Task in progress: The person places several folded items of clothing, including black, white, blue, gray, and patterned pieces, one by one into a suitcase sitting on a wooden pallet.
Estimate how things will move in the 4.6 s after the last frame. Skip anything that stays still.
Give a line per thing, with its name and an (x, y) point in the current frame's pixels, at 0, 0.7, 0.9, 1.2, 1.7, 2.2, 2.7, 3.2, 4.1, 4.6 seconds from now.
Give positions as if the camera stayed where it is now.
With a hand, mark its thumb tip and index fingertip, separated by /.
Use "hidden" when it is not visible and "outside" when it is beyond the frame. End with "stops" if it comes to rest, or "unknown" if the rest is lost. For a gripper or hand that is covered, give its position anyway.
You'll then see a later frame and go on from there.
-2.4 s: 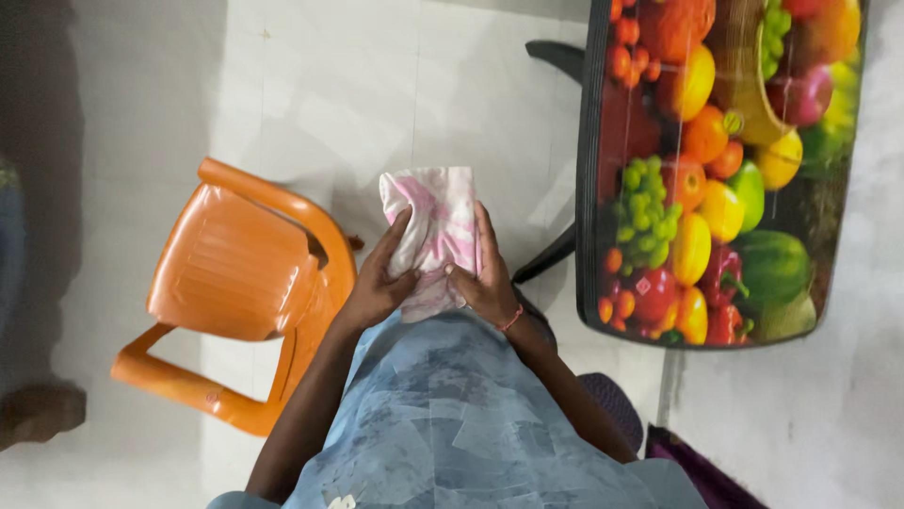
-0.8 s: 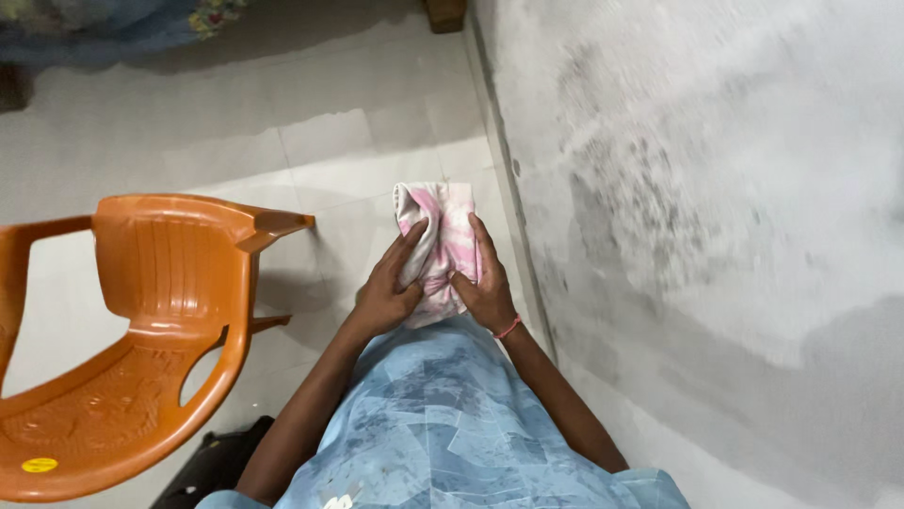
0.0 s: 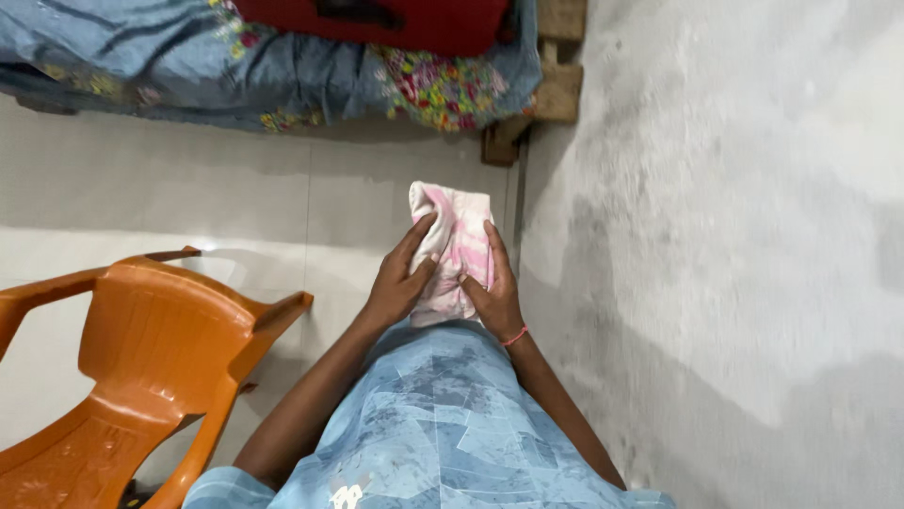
pink and white folded garment: (451, 250) (404, 2) outside outside outside outside outside outside outside hidden
left hand: (434, 260)/(431, 215) (387, 15)/outside outside outside outside outside outside outside (329, 279)/(308, 271) (318, 461)/(296, 477)
right hand: (465, 278)/(487, 224) (430, 27)/outside outside outside outside outside outside outside (347, 257)/(290, 275) (313, 445)/(282, 505)

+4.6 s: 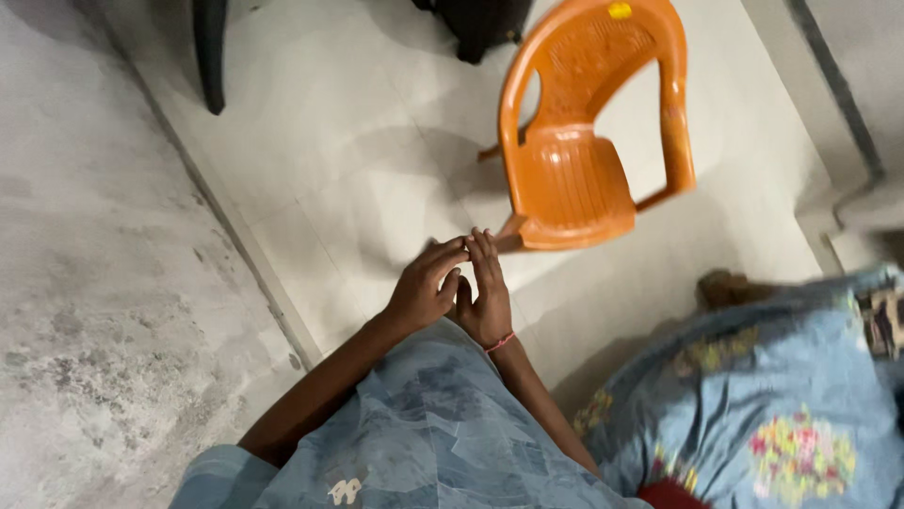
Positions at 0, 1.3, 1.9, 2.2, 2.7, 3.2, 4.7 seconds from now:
left hand: (457, 271)/(467, 252) outside outside outside outside outside outside
right hand: (469, 280)/(469, 235) outside outside outside outside outside outside

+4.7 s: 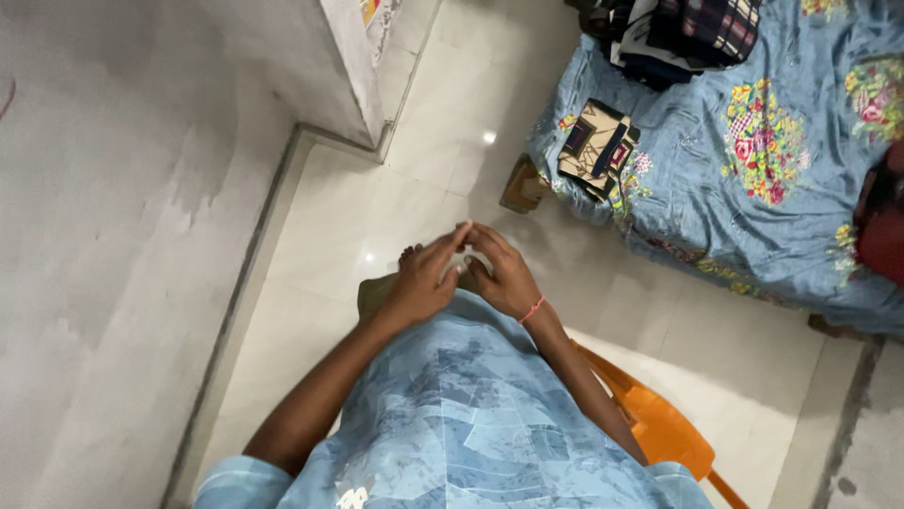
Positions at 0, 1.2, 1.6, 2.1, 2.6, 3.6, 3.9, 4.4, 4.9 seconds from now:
beige and dark green geometric-patterned folded cloth: (597, 148) (602, 137) (601, 142) (614, 128) (599, 149) (599, 144) (633, 125) (684, 71) (627, 92)
left hand: (457, 271)/(468, 219) outside outside (606, 58)/(619, 69) (602, 99)/(614, 97) (608, 117)/(600, 117) (664, 73)/(658, 82) (721, 4)/(728, 30) (695, 10)/(685, 68)
right hand: (471, 261)/(463, 227) (614, 137)/(627, 145) (593, 133)/(603, 157) (582, 144)/(593, 165) (589, 154)/(597, 187) (612, 154)/(617, 145) (627, 160)/(642, 152) (673, 104)/(696, 118) (609, 110)/(623, 139)

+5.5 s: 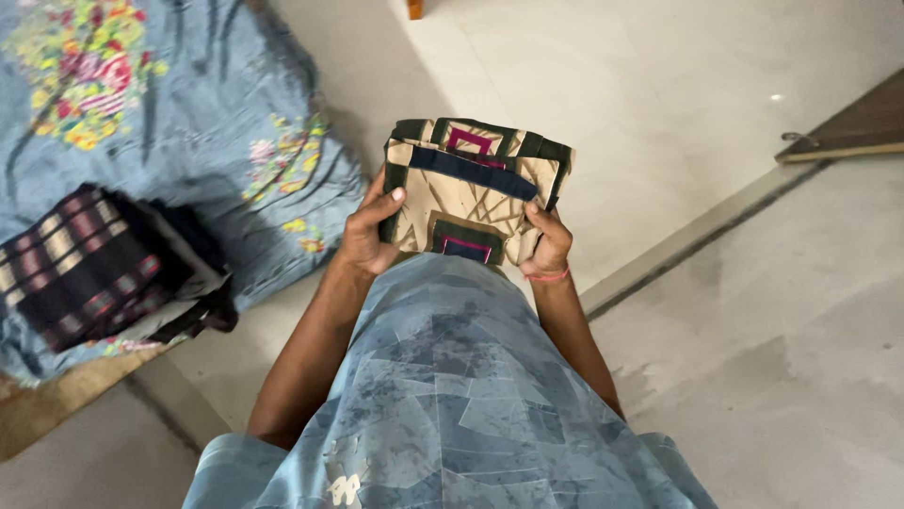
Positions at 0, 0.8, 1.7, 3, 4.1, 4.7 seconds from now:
beige and dark green geometric-patterned folded cloth: (473, 194) (685, 74) outside outside outside outside
left hand: (400, 195)/(417, 151) (662, 22)/(656, 19) outside outside outside outside
right hand: (534, 205)/(526, 167) (717, 106)/(710, 81) outside outside outside outside

